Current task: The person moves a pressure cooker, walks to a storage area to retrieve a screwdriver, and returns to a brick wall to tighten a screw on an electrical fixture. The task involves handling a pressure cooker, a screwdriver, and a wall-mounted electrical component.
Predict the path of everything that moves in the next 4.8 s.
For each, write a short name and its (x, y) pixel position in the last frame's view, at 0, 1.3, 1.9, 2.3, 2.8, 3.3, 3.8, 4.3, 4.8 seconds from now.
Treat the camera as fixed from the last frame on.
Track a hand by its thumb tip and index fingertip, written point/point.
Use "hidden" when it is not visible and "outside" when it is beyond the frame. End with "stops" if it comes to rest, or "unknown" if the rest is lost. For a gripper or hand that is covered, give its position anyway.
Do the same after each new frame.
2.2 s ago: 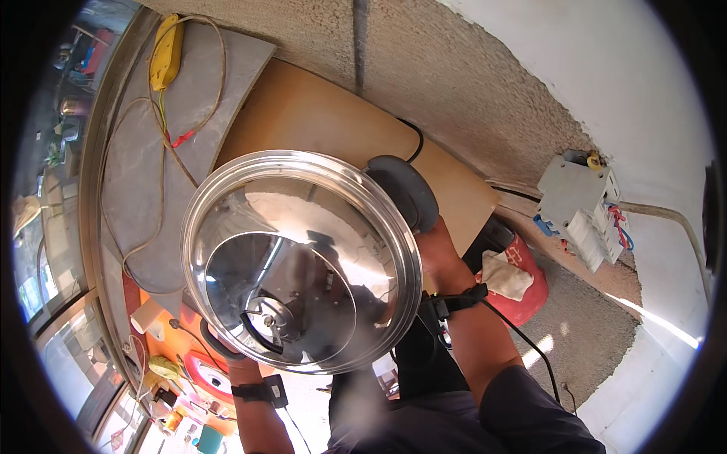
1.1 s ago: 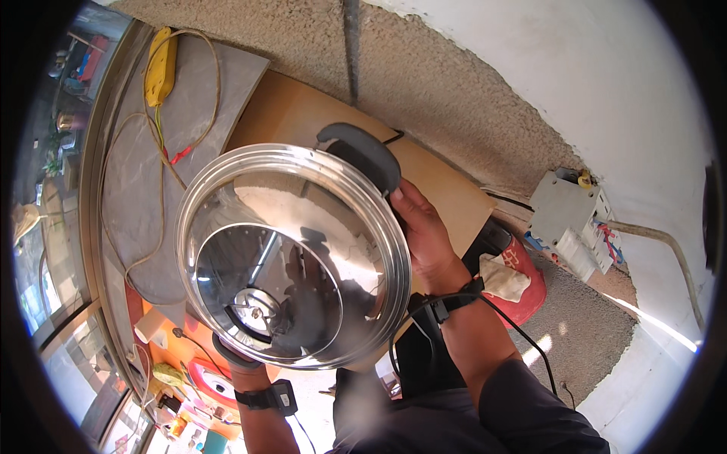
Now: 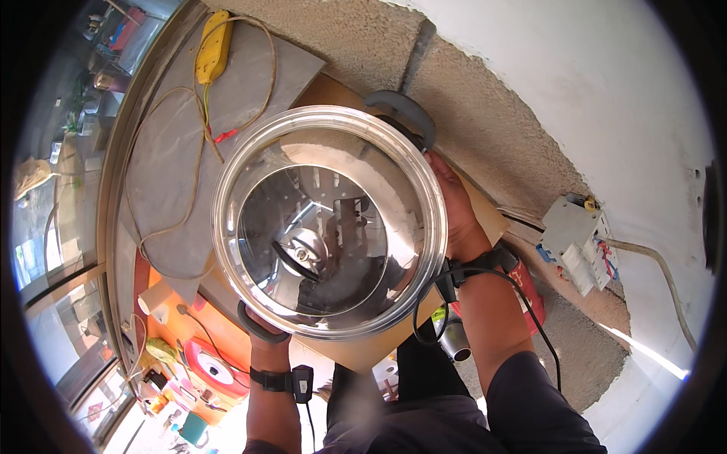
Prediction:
stainless steel cooker pot with lid and black handles: (329, 222) (367, 197) (370, 185) (359, 189) (336, 197) (322, 206) (320, 207) (319, 208) (313, 201)
left hand: (272, 290)/(274, 277) (285, 277)/(292, 264) (293, 265)/(299, 253) (283, 273)/(290, 258) (267, 294)/(281, 278) (264, 311)/(271, 293) (252, 297)/(273, 282) (244, 295)/(259, 285) (238, 288)/(258, 270)
right hand: (428, 156)/(408, 149) (480, 200)/(458, 193) (474, 187)/(446, 189) (464, 192)/(446, 184) (448, 185)/(435, 174) (438, 204)/(417, 191) (421, 156)/(418, 133) (421, 153)/(412, 125) (447, 180)/(422, 167)

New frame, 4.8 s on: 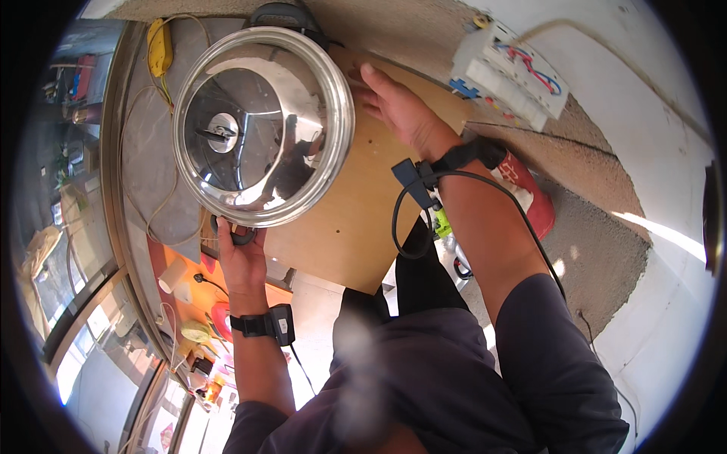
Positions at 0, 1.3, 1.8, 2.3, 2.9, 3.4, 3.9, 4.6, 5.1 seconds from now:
stainless steel cooker pot with lid and black handles: (264, 128) (259, 124) (261, 127) (264, 121) (265, 110) stops
left hand: (218, 220)/(234, 203) (216, 217)/(231, 201) (218, 221)/(232, 206) (195, 195)/(208, 193) (183, 172)/(199, 167) (190, 160)/(205, 155) (194, 156)/(209, 151) (333, 271)/(330, 261) (342, 291)/(343, 281)
right hand: (367, 68)/(354, 70) (391, 106)/(379, 91) (337, 33)/(318, 34) (375, 62)/(357, 51) (394, 74)/(376, 63) (404, 84)/(401, 73) (412, 78)/(402, 69) (455, 59)/(442, 56) (425, 69)/(422, 58)

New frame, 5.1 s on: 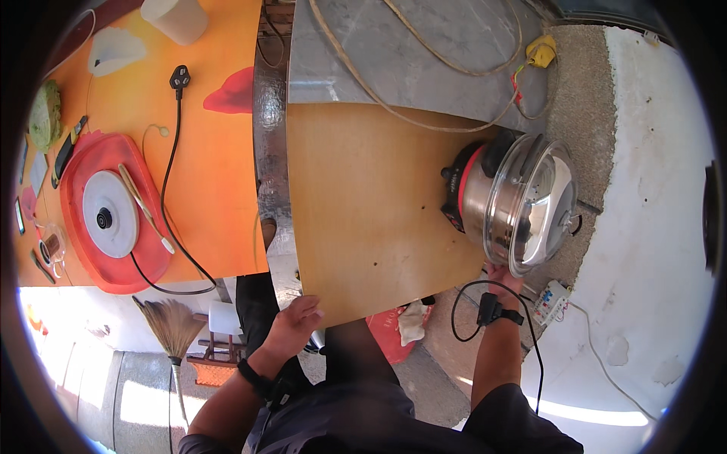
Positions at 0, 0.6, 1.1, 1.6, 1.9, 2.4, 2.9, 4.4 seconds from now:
left hand: (320, 314)/(317, 302) (315, 319)/(311, 305) (321, 326)/(317, 310) (298, 341)/(283, 319) (310, 346)/(296, 326) (318, 345)/(300, 325) (320, 345)/(305, 321) (302, 333)/(292, 326)
right hand: (513, 256)/(511, 246) (513, 257)/(502, 248) (441, 284)/(435, 273) (381, 343)/(371, 333) (395, 350)/(387, 344) (435, 337)/(429, 328) (420, 354)/(409, 348) (420, 361)/(409, 354)

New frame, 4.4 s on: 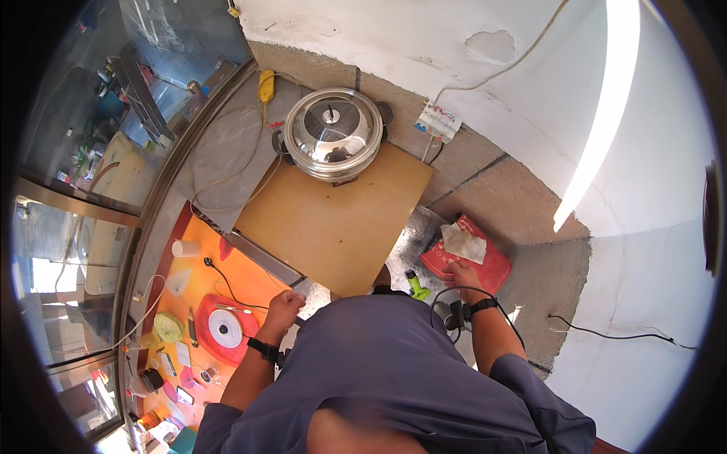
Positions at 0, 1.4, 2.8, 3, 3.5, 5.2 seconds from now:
left hand: (303, 296)/(303, 299) (302, 344)/(304, 347) (310, 346)/(312, 349) (309, 345)/(312, 347) (314, 342)/(317, 345) (338, 387)/(343, 387)
right hand: (449, 260)/(446, 264) (458, 128)/(439, 144) (449, 136)/(441, 145) (447, 137)/(439, 147) (421, 188)/(419, 198) (349, 261)/(358, 261)

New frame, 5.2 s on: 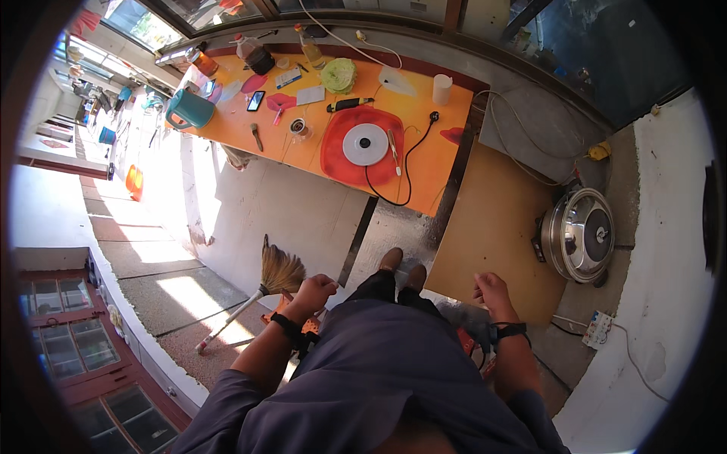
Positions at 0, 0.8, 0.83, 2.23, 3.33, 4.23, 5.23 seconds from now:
left hand: (336, 286)/(334, 288) (306, 283)/(308, 284) (305, 282)/(307, 283) (288, 284)/(289, 285) (257, 285)/(262, 288) (156, 233)/(159, 235) (113, 186)/(113, 187)
right hand: (478, 275)/(477, 283) (469, 255)/(467, 264) (466, 254)/(465, 262) (186, 438)/(153, 429) (125, 146)/(118, 155) (119, 159)/(122, 154) (101, 135)/(102, 134)

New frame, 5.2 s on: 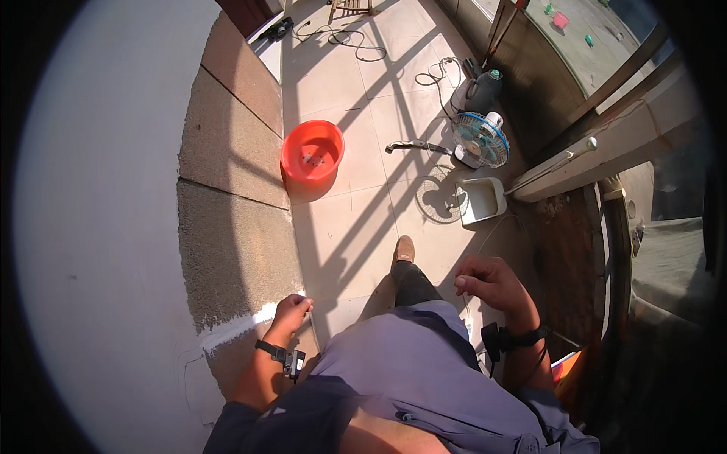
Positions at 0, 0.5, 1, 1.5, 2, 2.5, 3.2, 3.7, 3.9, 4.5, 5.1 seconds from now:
metal-framed screen door: hidden outside outside outside outside outside (573, 14) (595, 69) (582, 71) hidden hidden
left hand: (311, 302)/(311, 306) (304, 162)/(304, 166) (326, 27)/(327, 36) outside/(355, 2) outside outside outside outside outside outside (560, 10)/(558, 10)
right hand: (460, 282)/(464, 285) (422, 50)/(422, 51) outside outside outside outside outside (566, 33)/(563, 42) (559, 42)/(552, 51) (549, 51)/(544, 52) (584, 56)/(582, 60)

